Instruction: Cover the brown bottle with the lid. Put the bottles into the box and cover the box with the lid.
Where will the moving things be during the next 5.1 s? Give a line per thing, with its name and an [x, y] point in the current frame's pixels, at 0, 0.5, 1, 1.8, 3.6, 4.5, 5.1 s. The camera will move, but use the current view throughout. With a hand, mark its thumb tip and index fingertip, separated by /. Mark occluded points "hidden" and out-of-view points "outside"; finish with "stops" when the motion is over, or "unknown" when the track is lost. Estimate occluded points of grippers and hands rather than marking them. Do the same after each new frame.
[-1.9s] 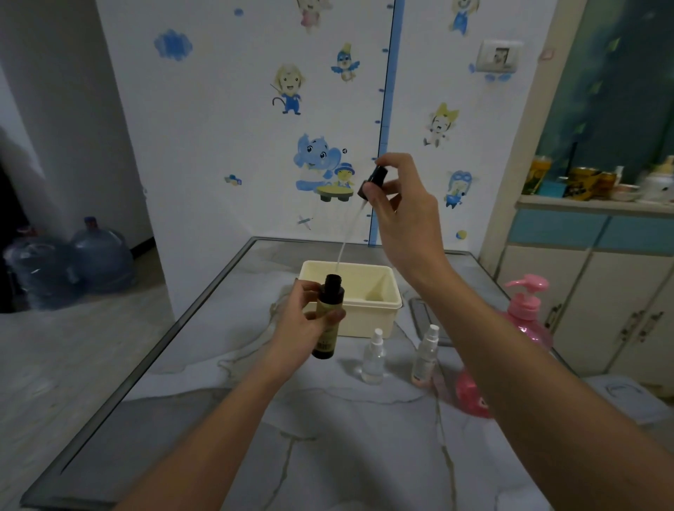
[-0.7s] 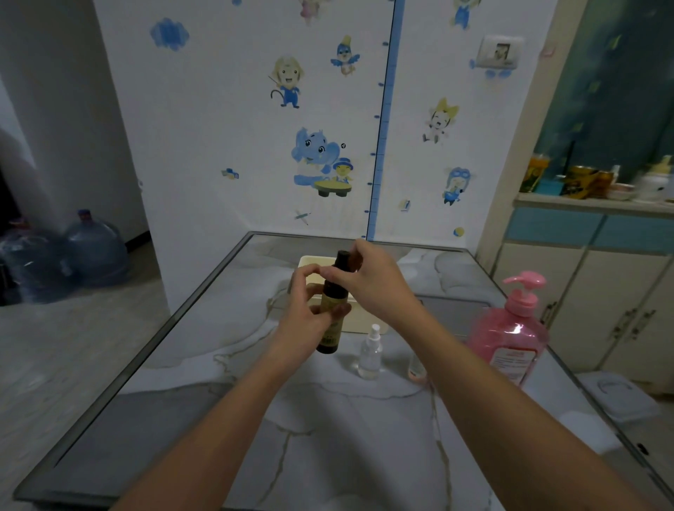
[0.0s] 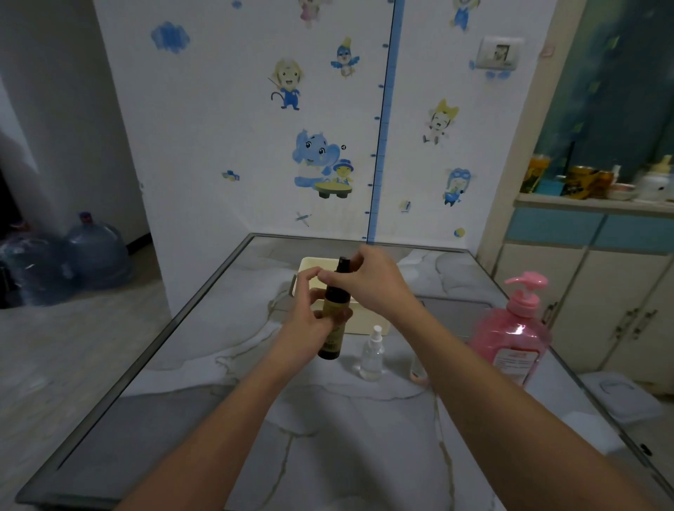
brown bottle: [334, 325] [328, 324] [333, 326] [347, 290] [372, 300] hidden hidden
black spray cap: [342, 274] [335, 273] [347, 277] [353, 243] [379, 290] stops
left hand: [347, 311]/[331, 274] [340, 309]/[320, 270] [348, 310]/[342, 280] [362, 266]/[345, 256] [378, 303]/[364, 298] [372, 298]/[372, 295] [378, 360]/[374, 342]
right hand: [317, 269]/[346, 271] [331, 271]/[331, 257] [334, 270]/[341, 261] [395, 410]/[393, 390] [397, 415]/[392, 410] [394, 415]/[393, 392] [386, 395]/[390, 369]

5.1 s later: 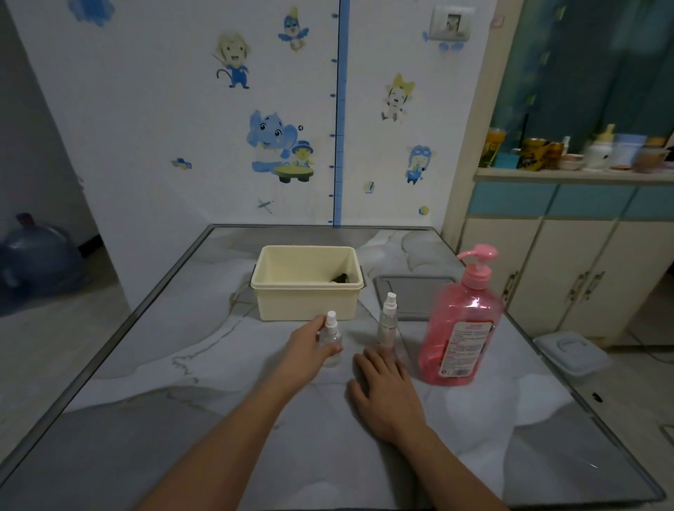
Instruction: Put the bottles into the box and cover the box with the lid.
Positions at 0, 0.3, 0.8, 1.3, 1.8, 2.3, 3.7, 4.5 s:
short clear spray bottle: [330, 339] [322, 337] [312, 292] [313, 242] [322, 272] [320, 282] stops
tall clear spray bottle: [388, 322] [388, 322] [388, 322] [388, 322] [388, 322] [388, 322] [391, 308] [302, 231]
left hand: [341, 345]/[337, 327] [334, 346]/[328, 324] [325, 306]/[312, 286] [322, 251]/[310, 234] [326, 282]/[310, 277] [319, 286]/[305, 283] [398, 319]/[393, 307] [310, 239]/[299, 224]
right hand: [351, 378]/[355, 352] [355, 368]/[357, 344] [355, 368]/[356, 344] [354, 368]/[356, 341] [350, 365]/[353, 339] [338, 354]/[345, 324] [343, 359]/[342, 342] [339, 358]/[344, 328]

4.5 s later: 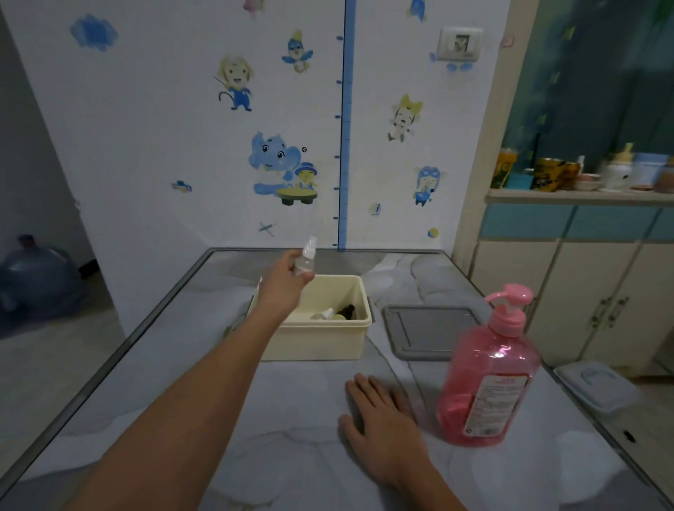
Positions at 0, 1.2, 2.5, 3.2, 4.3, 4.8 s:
tall clear spray bottle: [303, 263] [307, 316] [307, 316] [307, 316] [307, 316] hidden
gray box lid: [432, 331] [432, 331] [432, 331] [442, 324] [371, 254] [314, 289]
left hand: [312, 271]/[300, 254] [315, 275]/[310, 268] [415, 277]/[403, 298] [417, 309]/[410, 315] [320, 258]/[320, 249] [261, 297]/[269, 304]

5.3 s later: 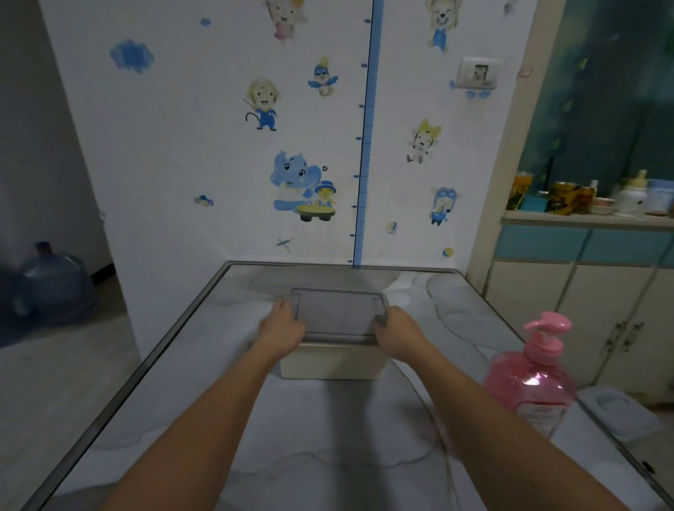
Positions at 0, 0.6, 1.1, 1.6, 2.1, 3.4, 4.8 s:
pink pump bottle: [527, 395] [527, 395] [527, 395] [527, 395] [527, 395] [527, 395] [448, 325]
left hand: [299, 326]/[290, 310] [296, 321]/[288, 308] [303, 323]/[291, 327] [299, 321]/[293, 317] [296, 318]/[288, 315] [356, 331]/[329, 307] [339, 328]/[319, 305]
right hand: [377, 321]/[387, 319] [368, 326]/[371, 329] [374, 326]/[379, 332] [390, 324]/[387, 330] [388, 325]/[389, 324] [556, 284]/[603, 267] [426, 323]/[471, 290]

